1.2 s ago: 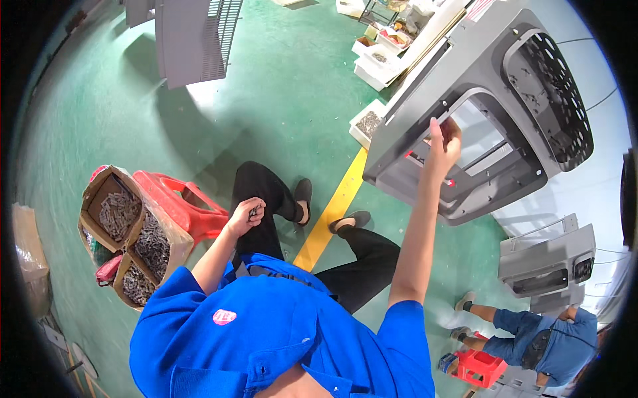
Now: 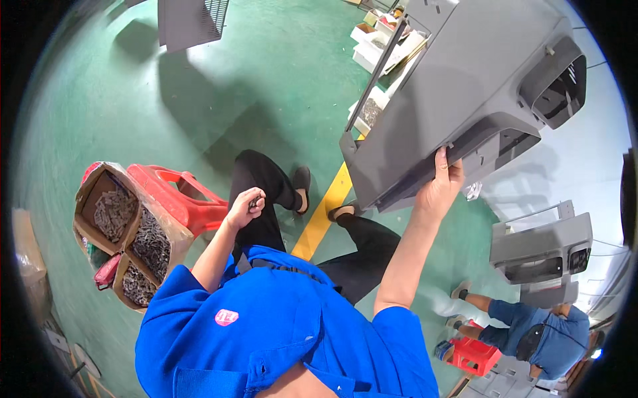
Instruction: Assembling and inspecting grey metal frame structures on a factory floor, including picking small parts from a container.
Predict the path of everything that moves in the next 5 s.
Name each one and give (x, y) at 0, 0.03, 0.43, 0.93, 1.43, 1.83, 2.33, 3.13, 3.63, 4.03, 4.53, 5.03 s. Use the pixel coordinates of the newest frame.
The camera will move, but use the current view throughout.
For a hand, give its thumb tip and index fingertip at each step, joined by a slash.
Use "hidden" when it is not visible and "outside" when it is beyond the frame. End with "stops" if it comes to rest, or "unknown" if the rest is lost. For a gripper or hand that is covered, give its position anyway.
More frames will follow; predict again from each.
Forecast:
grey frame housing with perforated top panel: (464, 104) (465, 102) (456, 90) (459, 88) (449, 90) (449, 90) (431, 92) (425, 35) (430, 27) stops
handful of small dark fasteners: (254, 204) (254, 203) (255, 204) (278, 210) (314, 214) (323, 219) (317, 207) (304, 215) (298, 218) (305, 221) (313, 226) (304, 226)
small dark fastener pin: hidden hidden hidden hidden hidden hidden hidden hidden hidden hidden (505, 197) (585, 182)
left hand: (258, 190)/(262, 196) (258, 191)/(262, 196) (260, 192)/(263, 197) (289, 196)/(289, 205) (325, 194)/(317, 211) (332, 199)/(331, 216) (323, 195)/(330, 201) (314, 203)/(319, 211) (301, 189)/(315, 209) (306, 192)/(317, 210) (323, 217)/(328, 221) (314, 219)/(318, 222)
right hand: (443, 150)/(442, 146) (443, 150)/(442, 145) (433, 148)/(432, 140) (377, 172)/(385, 155) (329, 208)/(332, 201) (338, 219)/(344, 213) (350, 199)/(358, 176) (355, 179)/(359, 170) (310, 222)/(310, 212) (311, 224)/(312, 220) (504, 204)/(508, 200) (586, 188)/(588, 189)

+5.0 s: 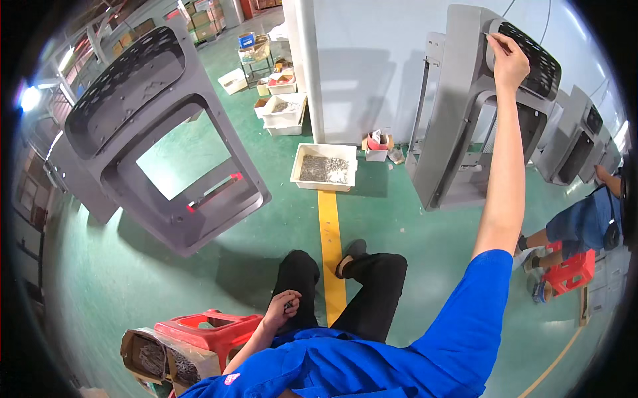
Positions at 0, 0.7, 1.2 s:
right hand: (493, 36)/(496, 34) (459, 23)/(465, 23) (445, 185)/(451, 177)

